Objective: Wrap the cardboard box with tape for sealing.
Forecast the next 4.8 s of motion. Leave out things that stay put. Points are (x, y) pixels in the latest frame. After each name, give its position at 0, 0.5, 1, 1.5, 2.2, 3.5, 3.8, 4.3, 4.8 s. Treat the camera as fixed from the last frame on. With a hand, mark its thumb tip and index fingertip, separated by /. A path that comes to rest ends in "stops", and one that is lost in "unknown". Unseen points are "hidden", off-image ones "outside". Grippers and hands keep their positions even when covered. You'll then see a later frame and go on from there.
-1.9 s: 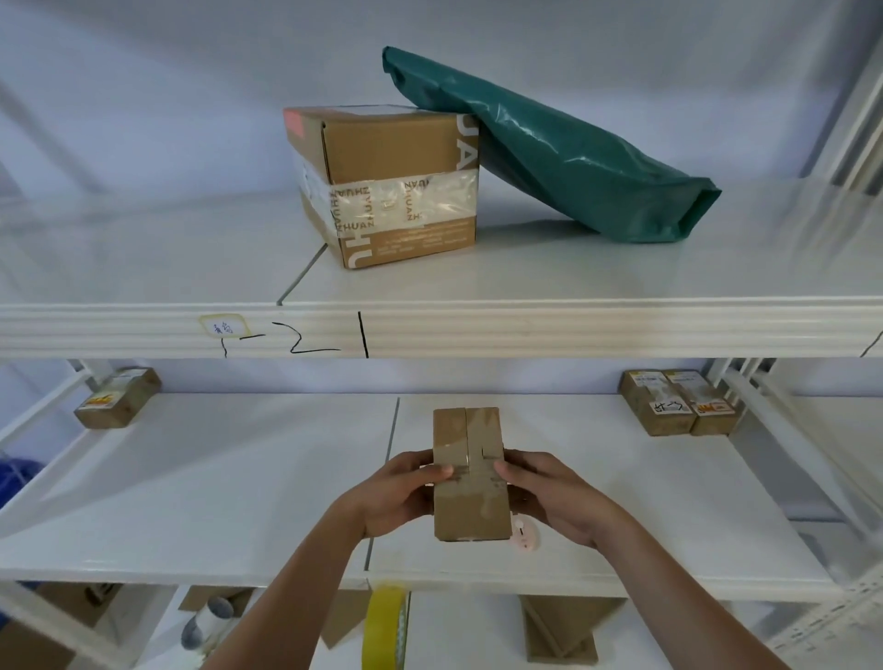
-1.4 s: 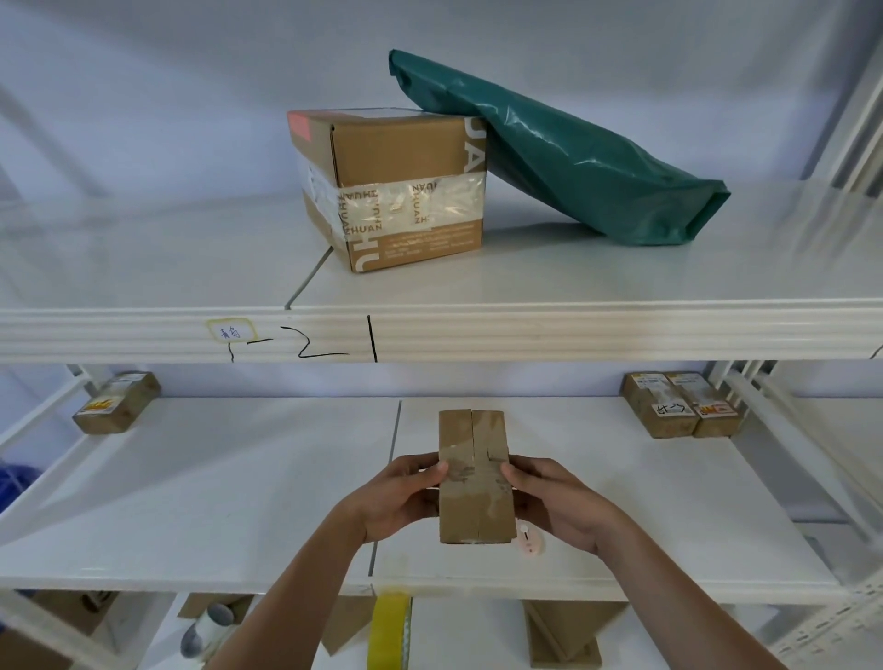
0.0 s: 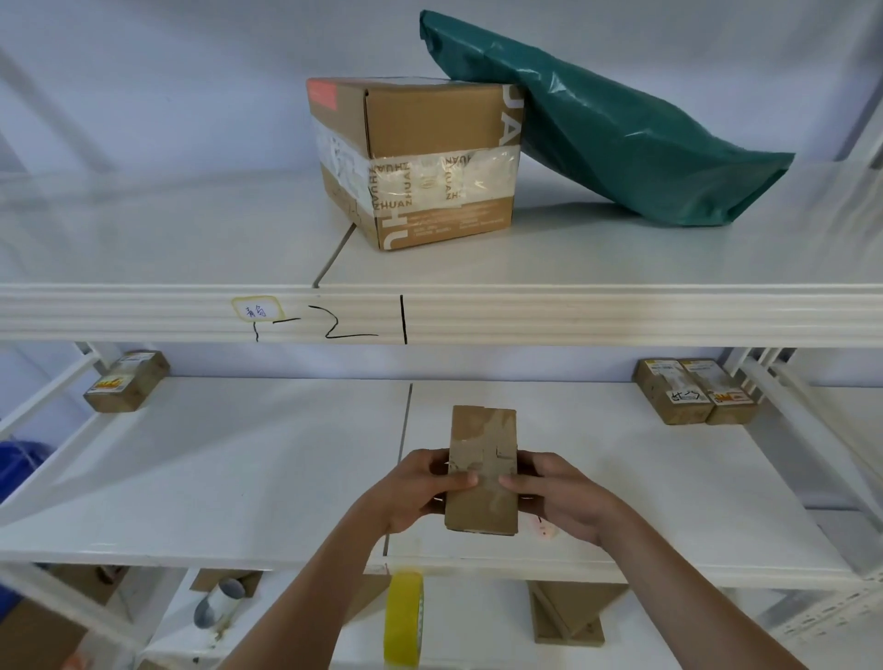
small brown cardboard box: (483, 470) (483, 455) (470, 446) (480, 458) (482, 453) (483, 494) (487, 495) (482, 506) (482, 506)
small pink box cutter: (546, 526) (546, 526) (546, 526) (546, 526) (546, 526) hidden hidden (533, 508) (557, 503)
left hand: (477, 477)/(481, 461) (480, 471)/(476, 439) (473, 455)/(476, 442) (470, 449)/(476, 459) (480, 468)/(486, 454) (468, 488)/(464, 488) (475, 498)/(463, 489) (384, 497)/(380, 521) (405, 569)/(399, 598)
right hand: (498, 479)/(483, 462) (476, 463)/(479, 441) (488, 446)/(478, 437) (495, 452)/(488, 453) (489, 458)/(481, 446) (510, 503)/(506, 507) (514, 501)/(509, 507) (526, 512)/(552, 513) (565, 503)/(583, 502)

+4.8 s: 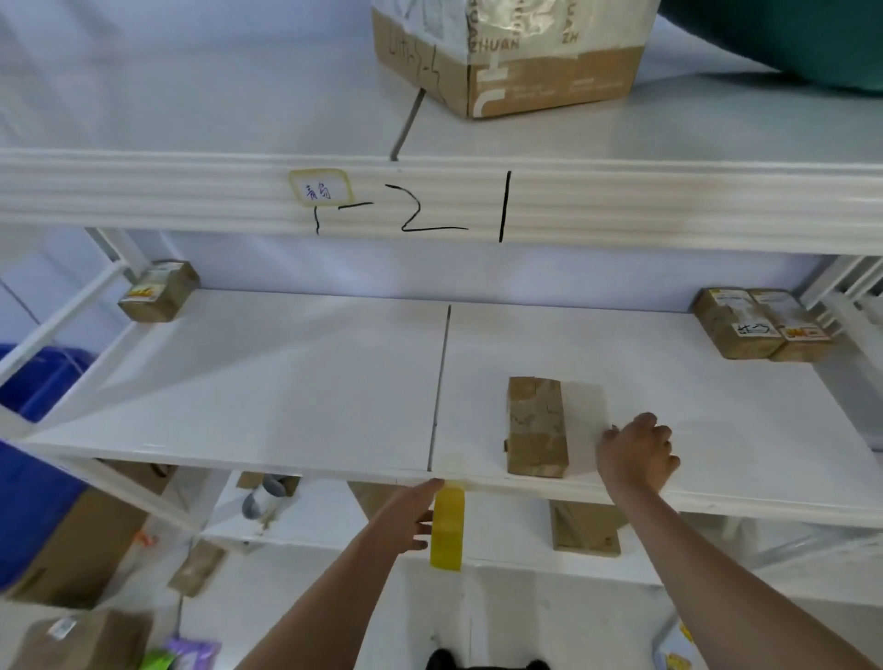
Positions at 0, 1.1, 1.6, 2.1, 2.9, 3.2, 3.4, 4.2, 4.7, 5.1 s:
yellow tape roll: (447, 526) (461, 515) (431, 510) (435, 463) (463, 422) (465, 410) (465, 410) (476, 415) (471, 420) (476, 424)
left hand: (451, 485)/(444, 510) (449, 473)/(443, 486) (452, 455)/(452, 461) (463, 428)/(460, 424) (505, 386)/(463, 397) (515, 384)/(463, 386) (523, 384)/(461, 388) (519, 391)/(477, 385) (514, 401)/(473, 392) (514, 404)/(476, 394)
right hand: (618, 433)/(638, 432) (521, 489)/(518, 488) (457, 412)/(460, 439) (493, 404)/(491, 406) (552, 376)/(553, 378) (555, 372)/(557, 374) (561, 378)/(563, 379) (568, 404)/(565, 400) (566, 407)/(566, 409) (569, 417)/(562, 418)

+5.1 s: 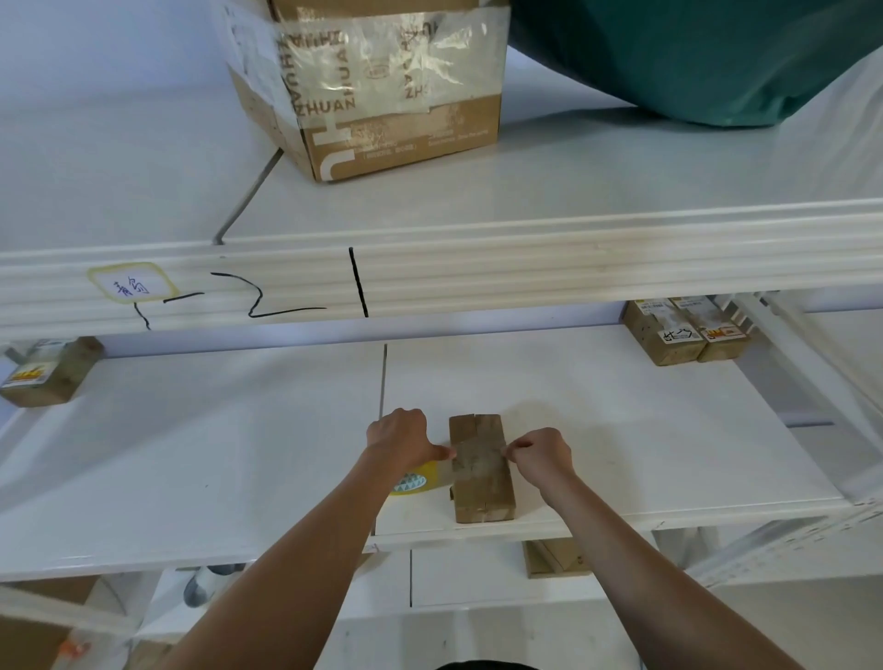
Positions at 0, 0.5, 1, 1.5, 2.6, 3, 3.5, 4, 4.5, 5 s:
small brown cardboard box: (481, 467) (481, 467) (481, 467) (480, 467) (481, 469) (482, 468) (480, 469) (474, 468) (469, 445) (470, 430)
yellow tape roll: (414, 478) (417, 477) (419, 476) (419, 475) (418, 475) (420, 475) (420, 476) (416, 475) (394, 463) (389, 456)
left hand: (454, 448)/(414, 442) (458, 449)/(418, 438) (458, 450)/(419, 436) (457, 450)/(422, 435) (457, 451)/(421, 434) (459, 452)/(420, 436) (457, 452)/(420, 439) (442, 447)/(417, 439) (443, 427)/(406, 437) (425, 418)/(396, 429)
right hand: (511, 452)/(503, 457) (512, 458)/(509, 465) (495, 446)/(523, 433) (475, 453)/(496, 442) (496, 447)/(490, 445) (497, 450)/(494, 448) (525, 448)/(524, 450) (473, 455)/(501, 458) (469, 430)/(476, 444) (470, 414)/(474, 420)

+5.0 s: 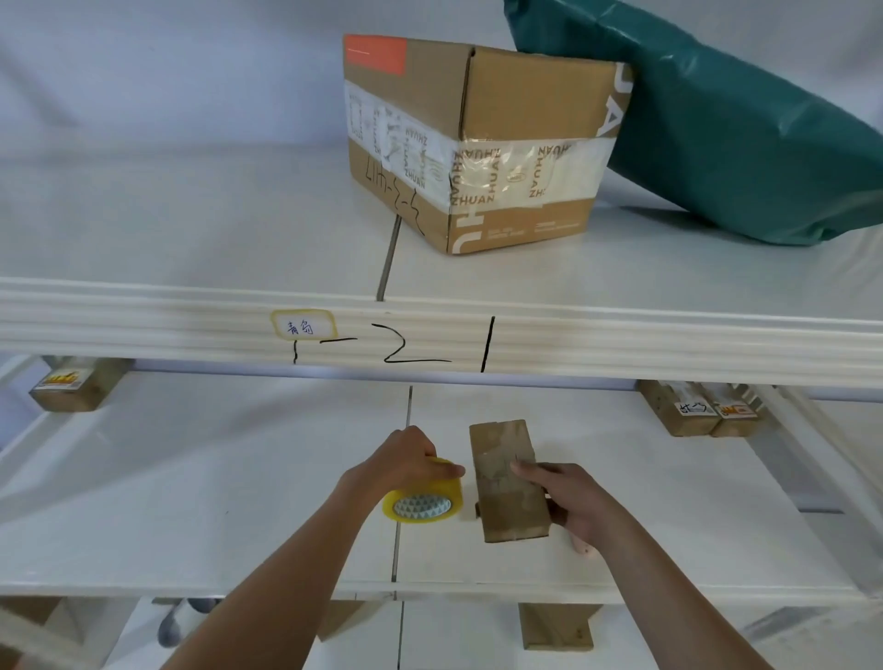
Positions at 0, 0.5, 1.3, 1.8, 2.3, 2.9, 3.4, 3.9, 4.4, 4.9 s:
small brown cardboard box: (509, 481) (525, 475) (507, 481) (514, 499) (519, 491) (515, 484) (511, 490) (514, 497) (514, 484) (496, 472)
yellow tape roll: (422, 499) (427, 500) (434, 512) (446, 521) (417, 522) (440, 514) (450, 522) (450, 514) (439, 505) (419, 505)
left hand: (461, 464)/(430, 472) (473, 465)/(434, 473) (481, 473)/(443, 487) (468, 486)/(451, 496) (461, 490)/(427, 501) (477, 484)/(442, 496) (485, 490)/(451, 506) (489, 489)/(454, 495) (463, 472)/(431, 486) (461, 469)/(424, 484)
right hand: (509, 465)/(509, 471) (527, 461)/(524, 463) (519, 454)/(524, 465) (486, 492)/(521, 462) (500, 489)/(523, 460) (501, 482)/(508, 460) (500, 469)/(495, 484) (489, 487)/(500, 492) (495, 482)/(500, 481) (486, 470)/(484, 467)

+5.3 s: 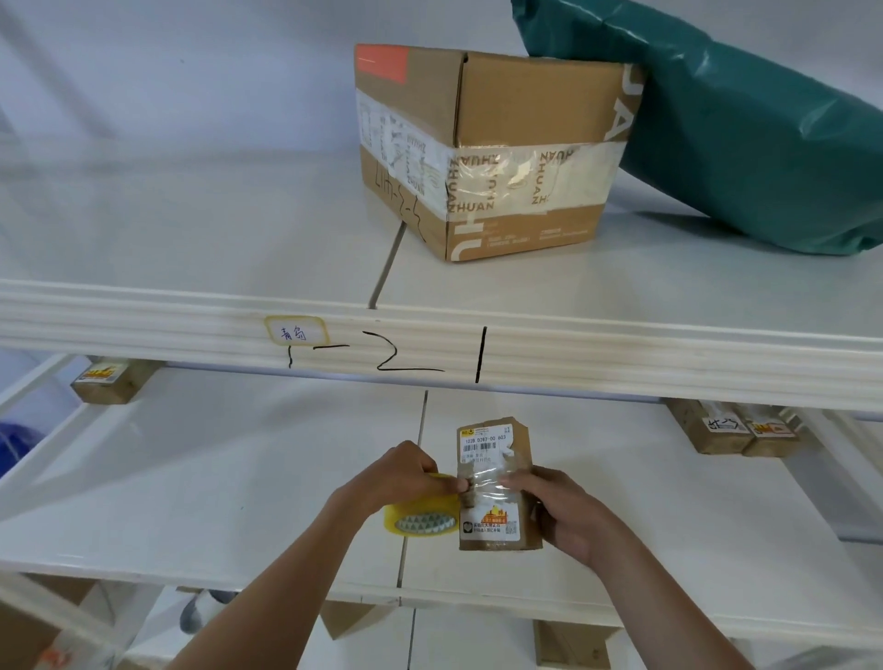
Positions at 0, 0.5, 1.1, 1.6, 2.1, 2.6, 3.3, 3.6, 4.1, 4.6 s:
small brown cardboard box: (498, 483) (505, 501) (525, 500) (519, 489) (511, 496) (510, 500) (516, 483) (506, 485) (509, 486) (522, 485)
yellow tape roll: (422, 512) (431, 524) (415, 519) (435, 516) (435, 518) (440, 526) (426, 509) (441, 511) (444, 508) (450, 502)
left hand: (468, 480)/(433, 492) (475, 493)/(438, 504) (463, 495)/(422, 504) (475, 488)/(438, 496) (480, 492)/(445, 498) (474, 488)/(449, 502) (469, 483)/(427, 492) (476, 483)/(442, 495) (476, 481)/(447, 486) (482, 477)/(459, 483)
right hand: (499, 484)/(490, 474) (482, 505)/(492, 487) (504, 501)/(510, 486) (503, 485)/(501, 470) (526, 453)/(510, 486) (483, 500)/(508, 488) (501, 484)/(514, 461) (497, 485)/(496, 471) (479, 490)/(486, 477) (495, 489)/(501, 480)

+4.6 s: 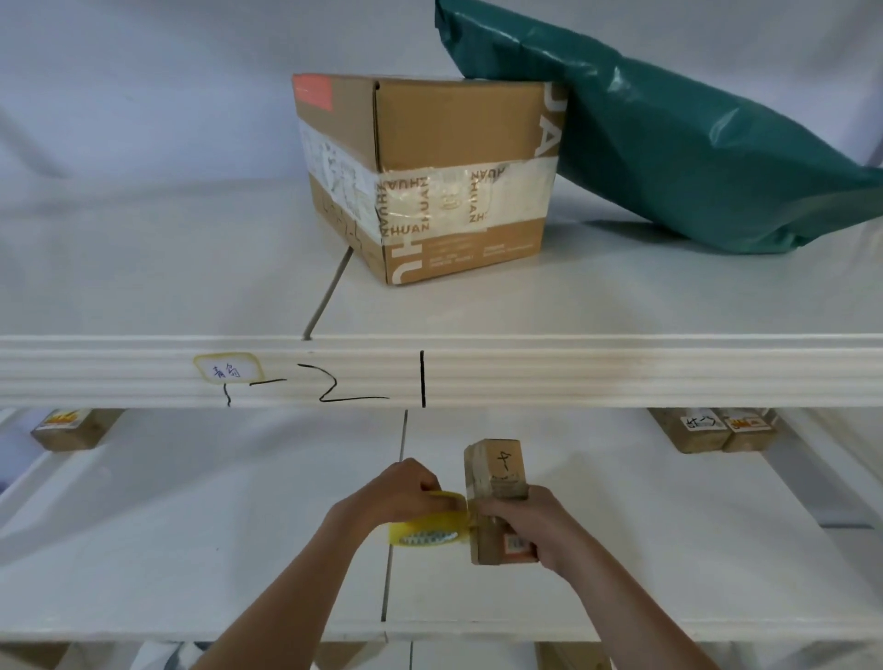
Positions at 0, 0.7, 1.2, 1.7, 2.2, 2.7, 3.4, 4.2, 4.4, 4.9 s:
small brown cardboard box: (499, 501) (499, 484) (485, 480) (489, 486) (492, 485) (499, 486) (490, 484) (492, 490) (483, 484) (467, 497)
yellow tape roll: (428, 525) (409, 506) (414, 517) (418, 519) (423, 515) (407, 514) (421, 512) (424, 516) (416, 508) (387, 528)
left hand: (459, 495)/(437, 504) (451, 480)/(417, 484) (455, 483)/(422, 493) (467, 486)/(428, 496) (465, 480)/(431, 492) (446, 485)/(408, 495) (456, 482)/(424, 492) (443, 496)/(426, 500) (440, 493)/(419, 493) (428, 499)/(390, 505)
right hand: (472, 508)/(478, 497) (489, 495)/(485, 485) (480, 486)/(477, 466) (494, 484)/(491, 477) (468, 485)/(495, 471) (479, 488)/(501, 472) (492, 450)/(489, 467) (467, 495)/(502, 469) (461, 489)/(495, 464) (454, 506)/(475, 478)

